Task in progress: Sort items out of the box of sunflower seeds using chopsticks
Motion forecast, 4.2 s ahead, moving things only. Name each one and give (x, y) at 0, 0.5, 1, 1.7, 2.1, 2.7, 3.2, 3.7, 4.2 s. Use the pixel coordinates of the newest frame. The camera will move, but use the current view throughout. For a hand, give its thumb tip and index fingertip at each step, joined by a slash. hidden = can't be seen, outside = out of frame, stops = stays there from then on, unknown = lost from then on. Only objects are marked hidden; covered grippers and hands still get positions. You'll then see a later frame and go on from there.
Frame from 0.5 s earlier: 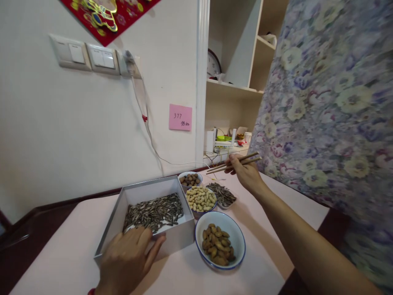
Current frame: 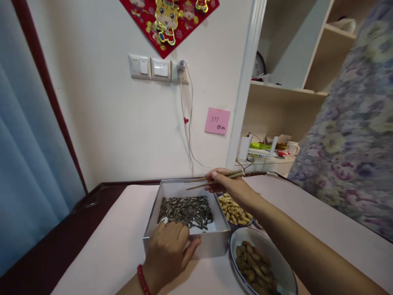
pair of wooden chopsticks: (214, 180) (189, 195) (194, 202) (223, 191) (215, 191) (259, 177) (299, 180) (221, 187) (211, 186)
right hand: (211, 172)/(209, 178) (178, 198)/(180, 203) (193, 192)/(194, 202) (216, 186)/(220, 196) (207, 190)/(212, 198) (253, 169)/(247, 179) (292, 170)/(285, 177) (214, 180)/(218, 191) (202, 185)/(207, 192)

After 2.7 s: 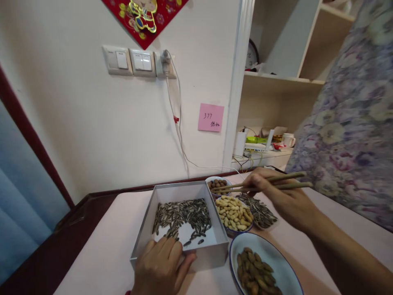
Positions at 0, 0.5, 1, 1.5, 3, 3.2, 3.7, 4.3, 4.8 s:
pair of wooden chopsticks: (261, 185) (305, 184) (218, 197) (207, 192) (293, 185) (263, 190) (231, 205) (223, 213) (224, 214)
right hand: (254, 176)/(247, 187) (298, 174)/(288, 180) (210, 190)/(215, 201) (198, 192)/(204, 200) (284, 175)/(270, 178) (254, 181)/(244, 187) (228, 198)/(227, 209) (217, 210)/(223, 222) (215, 210)/(219, 220)

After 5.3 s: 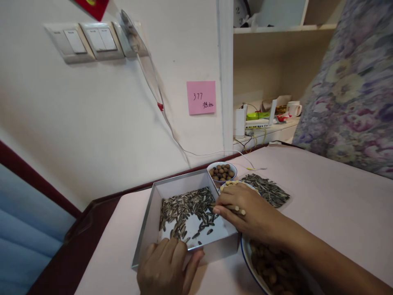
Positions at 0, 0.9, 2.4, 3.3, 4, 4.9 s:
pair of wooden chopsticks: (228, 209) (227, 206) (265, 187) (217, 193) (209, 196) (357, 202)
right hand: (215, 208)/(222, 214) (216, 204)/(222, 214) (251, 182)/(252, 194) (213, 188)/(218, 199) (199, 192)/(209, 201) (359, 193)/(346, 195)

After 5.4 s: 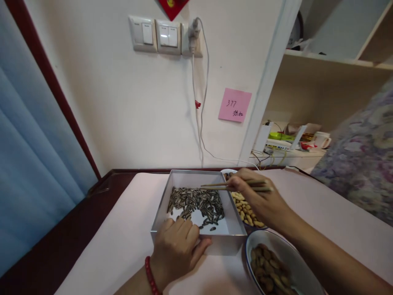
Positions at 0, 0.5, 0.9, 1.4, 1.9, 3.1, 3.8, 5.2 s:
pair of wooden chopsticks: (236, 187) (213, 191) (212, 192) (211, 192) (209, 189) (203, 179) (204, 185) (261, 173)
right hand: (235, 179)/(234, 189) (209, 183)/(214, 194) (208, 184)/(213, 195) (206, 185)/(212, 195) (199, 183)/(203, 192) (192, 177)/(195, 187) (194, 182)/(198, 192) (245, 167)/(240, 177)

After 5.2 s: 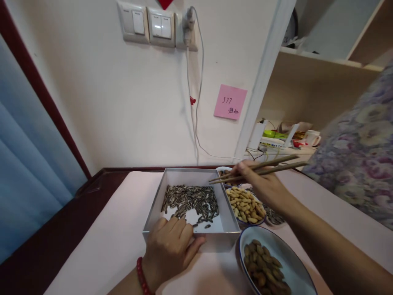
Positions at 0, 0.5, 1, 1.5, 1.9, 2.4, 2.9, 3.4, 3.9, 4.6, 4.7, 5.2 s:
pair of wooden chopsticks: (255, 171) (211, 186) (204, 187) (201, 188) (202, 186) (314, 154) (337, 175) (218, 181) (208, 181) (332, 181) (322, 189) (234, 176)
right hand: (240, 165)/(235, 175) (199, 185)/(204, 196) (192, 187)/(201, 196) (190, 187)/(198, 194) (193, 184)/(200, 193) (290, 145)/(280, 155) (305, 165)/(297, 172) (206, 176)/(212, 188) (197, 181)/(203, 191) (304, 168)/(301, 176) (299, 176)/(298, 185) (220, 172)/(222, 183)

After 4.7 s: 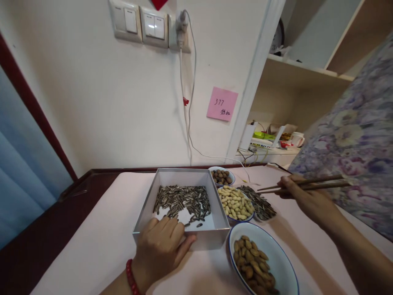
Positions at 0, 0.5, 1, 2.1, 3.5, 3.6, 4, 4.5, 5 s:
pair of wooden chopsticks: (302, 185) (224, 175) (203, 177) (304, 175) (210, 175) (223, 171) (301, 171) (242, 167) (198, 178)
right hand: (283, 174)/(282, 182) (211, 171)/(213, 182) (193, 176)/(198, 185) (279, 167)/(275, 173) (198, 172)/(203, 183) (208, 167)/(210, 178) (277, 162)/(274, 170) (225, 164)/(223, 173) (190, 179)/(197, 186)

